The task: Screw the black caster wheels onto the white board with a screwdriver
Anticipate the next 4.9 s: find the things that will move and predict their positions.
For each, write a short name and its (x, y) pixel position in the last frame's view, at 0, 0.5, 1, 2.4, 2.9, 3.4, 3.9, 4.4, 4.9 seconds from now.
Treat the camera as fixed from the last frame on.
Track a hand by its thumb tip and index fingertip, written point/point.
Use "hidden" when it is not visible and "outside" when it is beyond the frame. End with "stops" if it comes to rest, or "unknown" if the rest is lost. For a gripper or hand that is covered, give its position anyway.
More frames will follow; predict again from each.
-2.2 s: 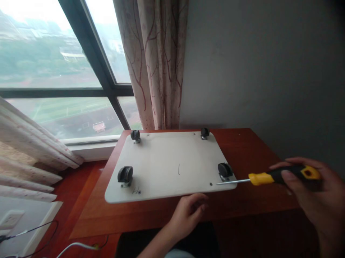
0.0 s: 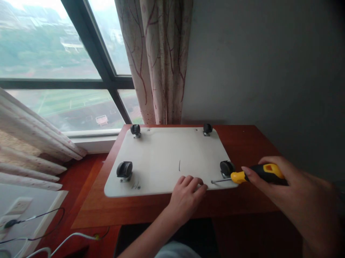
yellow and black screwdriver: (245, 176) (230, 170) (229, 165) (231, 165) (234, 166) (235, 164) (237, 164) stops
white board with black caster wheels: (172, 159) (171, 156) (172, 152) stops
long dark screw: (212, 182) (210, 178) (209, 174) stops
left hand: (205, 192)/(207, 188) (201, 187)/(204, 183) (202, 183)/(203, 179) (211, 185)/(209, 172) (211, 185)/(210, 173) (210, 182)/(209, 173) stops
right hand: (247, 172)/(259, 168) (232, 162)/(236, 156) (233, 159)/(230, 152) (236, 159)/(237, 154) (240, 161)/(237, 154) (242, 157)/(240, 146) (246, 157)/(245, 147) (251, 161)/(245, 150) (250, 161)/(246, 148)

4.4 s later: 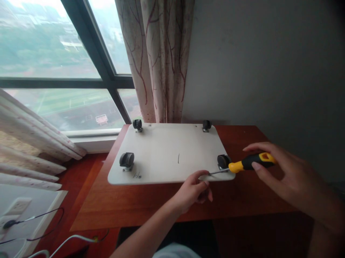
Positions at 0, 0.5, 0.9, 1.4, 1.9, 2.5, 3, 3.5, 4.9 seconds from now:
yellow and black screwdriver: (240, 166) (241, 166) (239, 167) (238, 167) (241, 166) (263, 167) (261, 167) (256, 168) (246, 168)
left hand: (211, 182)/(211, 175) (212, 182)/(211, 174) (212, 182)/(211, 175) (211, 185)/(213, 178) (209, 178)/(207, 173) (211, 174)/(209, 176) (212, 170)/(210, 172) (184, 205)/(190, 201) (175, 179)/(178, 183)
right hand: (254, 163)/(247, 151) (253, 162)/(248, 149) (249, 167)/(243, 153) (251, 167)/(245, 151) (256, 166)/(247, 151) (278, 167)/(276, 149) (275, 165)/(272, 149) (270, 166)/(267, 151) (260, 167)/(257, 152)

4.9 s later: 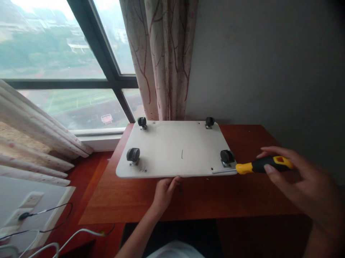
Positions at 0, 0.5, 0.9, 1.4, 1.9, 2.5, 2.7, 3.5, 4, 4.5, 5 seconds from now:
yellow and black screwdriver: (252, 168) (250, 163) (237, 135) (219, 111) (216, 112) (210, 108) (208, 106) stops
left hand: (178, 177)/(181, 182) (182, 195)/(183, 189) (181, 194)/(183, 191) (167, 187)/(174, 181) (164, 183)/(169, 174) (163, 185)/(166, 173) stops
right hand: (267, 167)/(263, 151) (264, 161)/(262, 146) (248, 131)/(250, 121) (225, 104)/(226, 102) (220, 106)/(223, 103) (207, 96)/(216, 100) (206, 95)/(210, 97) (206, 98)/(206, 92) stops

